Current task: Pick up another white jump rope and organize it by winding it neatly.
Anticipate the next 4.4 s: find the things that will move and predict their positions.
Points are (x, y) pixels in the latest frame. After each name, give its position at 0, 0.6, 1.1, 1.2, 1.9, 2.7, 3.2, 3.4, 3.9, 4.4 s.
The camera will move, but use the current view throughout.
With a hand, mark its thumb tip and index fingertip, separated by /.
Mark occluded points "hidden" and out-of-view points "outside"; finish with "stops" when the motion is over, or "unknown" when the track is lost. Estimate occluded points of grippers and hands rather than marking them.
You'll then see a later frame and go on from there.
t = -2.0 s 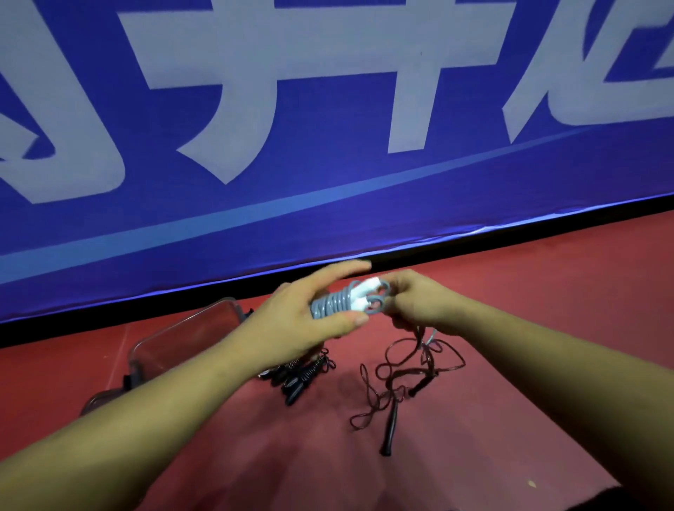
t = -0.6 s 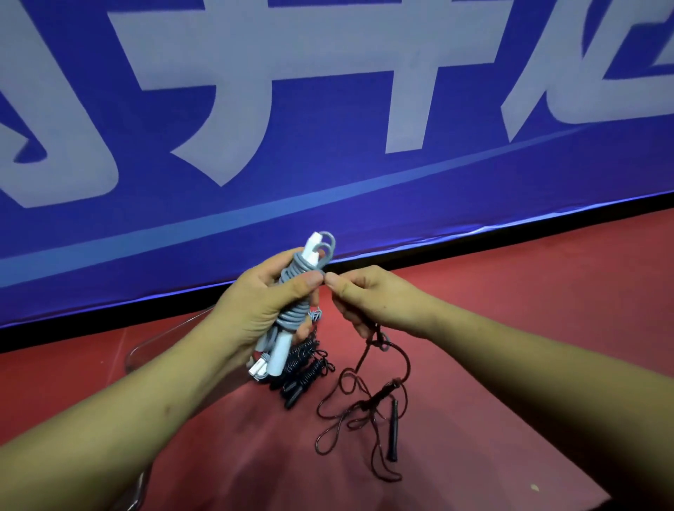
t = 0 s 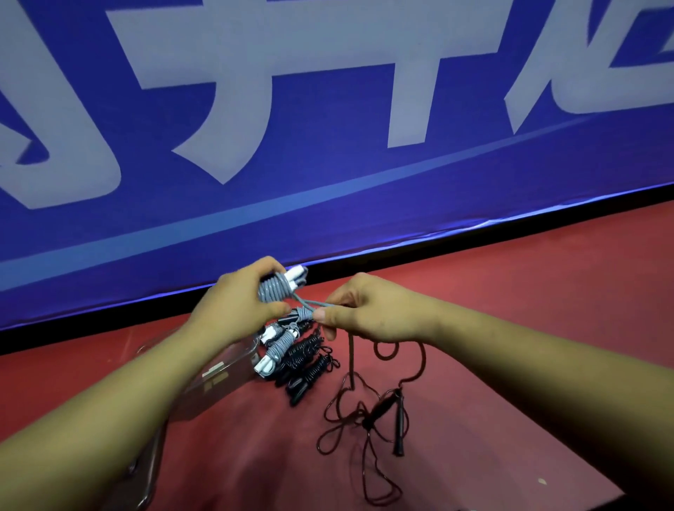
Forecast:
gray jump rope with white handles: (273, 288) (300, 339) (278, 310) (277, 310) (274, 333) (272, 330) (271, 355) (278, 341) (287, 331) (271, 320)
black jump rope: (375, 415) (378, 411) (366, 397) (363, 397) (361, 398) (366, 410) (363, 416) (370, 421) (359, 407) (366, 403)
left hand: (291, 304)/(284, 278) (329, 298)/(325, 325) (299, 261)/(306, 286) (303, 260)/(305, 286) (314, 285)/(308, 312) (287, 332)/(265, 344) (325, 331)/(313, 339) (321, 313)/(314, 329) (319, 285)/(324, 305) (303, 278)/(294, 303)
right hand: (313, 310)/(330, 335) (354, 268)/(369, 298) (341, 258)/(330, 255) (341, 248)/(329, 255) (340, 285)/(324, 267) (356, 260)/(345, 269) (368, 310)/(358, 307) (364, 306)/(355, 313) (340, 266)/(339, 277) (353, 285)/(366, 290)

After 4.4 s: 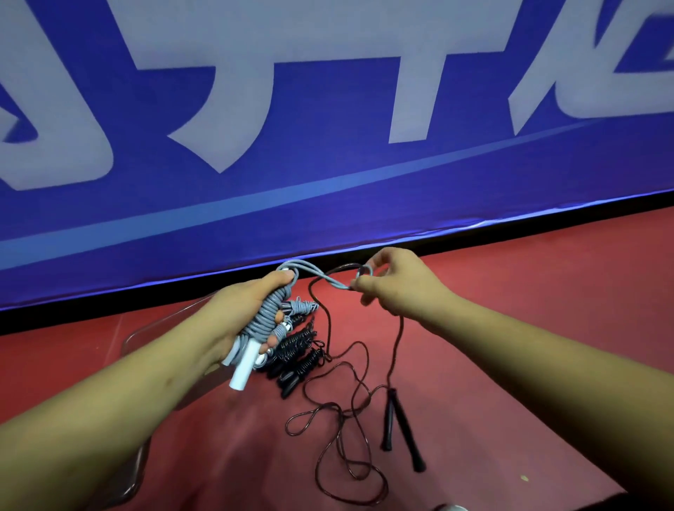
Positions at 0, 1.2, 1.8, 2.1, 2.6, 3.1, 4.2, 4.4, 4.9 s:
gray jump rope with white handles: (265, 315) (247, 351) (259, 380) (316, 327) (281, 312) (323, 349) (313, 319) (316, 325) (308, 317)
left hand: (299, 273)/(289, 298) (299, 332)/(275, 344) (331, 360)/(316, 365) (350, 357)/(332, 352) (323, 288)/(313, 270) (361, 387)/(305, 354) (320, 259)/(338, 273) (325, 270)/(344, 272) (317, 247)/(333, 266)
right hand: (350, 282)/(363, 288) (348, 266)/(355, 217) (330, 311)/(322, 318) (333, 301)/(329, 317) (338, 299)/(352, 314) (341, 319)/(344, 321) (346, 274)/(333, 260) (356, 261)/(342, 263) (360, 244)/(338, 246)

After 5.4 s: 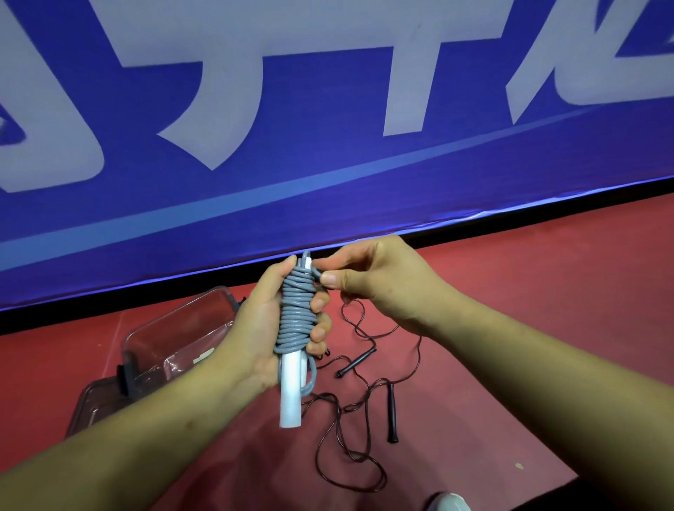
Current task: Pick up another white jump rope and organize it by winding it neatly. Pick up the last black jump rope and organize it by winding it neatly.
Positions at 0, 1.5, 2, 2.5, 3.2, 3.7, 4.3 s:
gray jump rope with white handles: (296, 322) (289, 329) (279, 337) (264, 316) (276, 322) (272, 337) (272, 337)
black jump rope: (362, 400) (362, 400) (362, 400) (362, 400) (362, 400) (364, 397) (360, 385)
right hand: (325, 279)/(314, 271) (318, 272)/(329, 276) (308, 282)/(323, 283) (314, 238)/(315, 253) (306, 311)/(309, 312) (373, 386)/(381, 390) (387, 353)/(389, 359)

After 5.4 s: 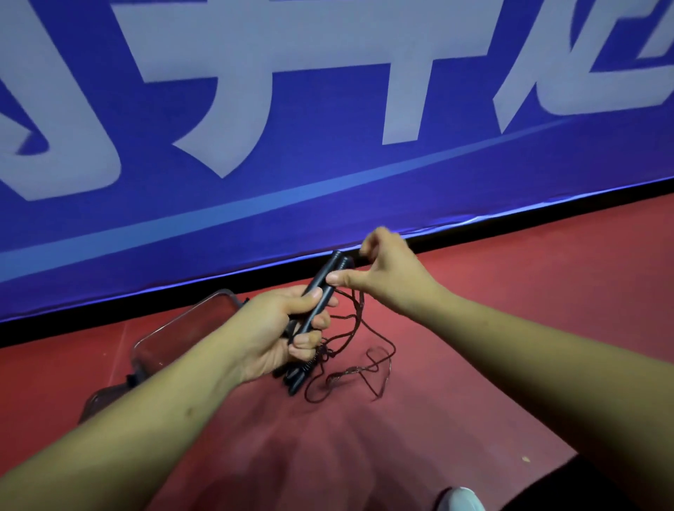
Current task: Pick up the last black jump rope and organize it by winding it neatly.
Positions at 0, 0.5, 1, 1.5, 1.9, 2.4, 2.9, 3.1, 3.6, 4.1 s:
black jump rope: (329, 300) (339, 299) (337, 286) (279, 256) (275, 262) (266, 256) (199, 255) (197, 263) (243, 268) (281, 283)
left hand: (328, 297)/(338, 303) (345, 318)/(363, 313) (347, 304)/(351, 308) (289, 243)/(298, 248) (268, 236)/(283, 232) (261, 217)/(273, 225) (181, 218)/(181, 224) (176, 231)/(178, 237) (252, 271)/(246, 272) (292, 299)/(291, 294)
right hand: (327, 275)/(356, 259) (348, 237)/(383, 263) (365, 231)/(386, 265) (320, 265)/(329, 283) (301, 296)/(313, 319) (284, 318)/(304, 349) (301, 293)/(306, 316) (279, 319)/(290, 345) (323, 267)/(327, 285) (361, 246)/(361, 264)

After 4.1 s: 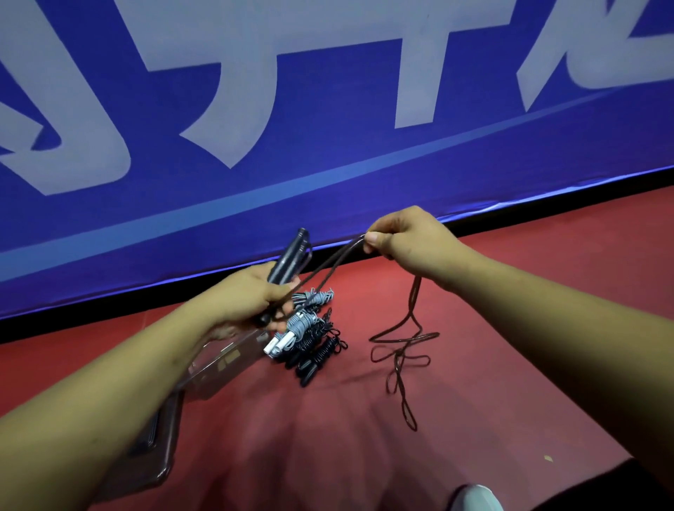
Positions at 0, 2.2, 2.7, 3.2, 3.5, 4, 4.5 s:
black jump rope: (285, 274) (358, 306) (262, 229) (306, 328) (344, 318) (314, 265) (302, 279)
right hand: (368, 234)/(368, 253) (364, 275)/(375, 274) (327, 299)/(338, 324) (319, 280)/(317, 292) (353, 286)/(359, 294) (343, 299)/(354, 318) (333, 314)/(337, 321)

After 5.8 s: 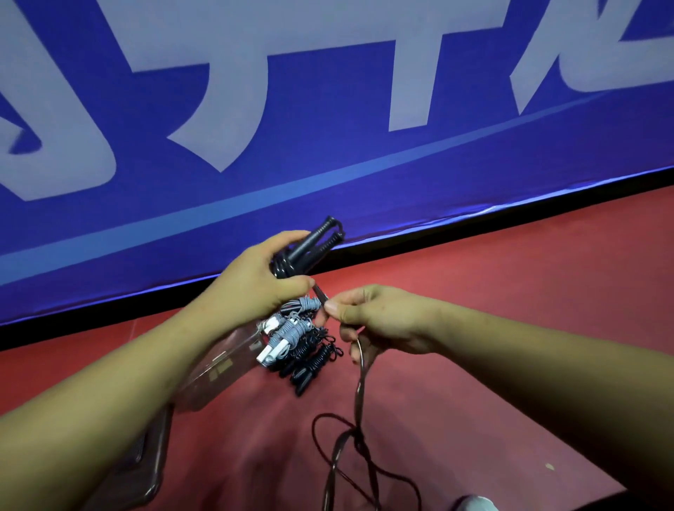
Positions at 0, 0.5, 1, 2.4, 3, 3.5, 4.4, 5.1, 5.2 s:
black jump rope: (295, 259) (258, 281) (320, 331) (331, 342) (247, 232) (236, 267) (292, 279) (210, 242) (193, 245)
left hand: (312, 280)/(318, 245) (258, 299)/(260, 282) (335, 355)/(323, 340) (358, 368)/(345, 344) (266, 222)/(254, 229) (249, 286)/(240, 264) (310, 304)/(301, 296) (228, 223)/(221, 232) (213, 222)/(206, 231)
right hand: (321, 303)/(316, 324) (287, 322)/(297, 339) (326, 279)/(333, 289) (337, 273)/(351, 289) (318, 295)/(343, 306) (309, 338)/(302, 340) (358, 302)/(376, 303) (309, 304)/(321, 314) (311, 281)/(328, 320)

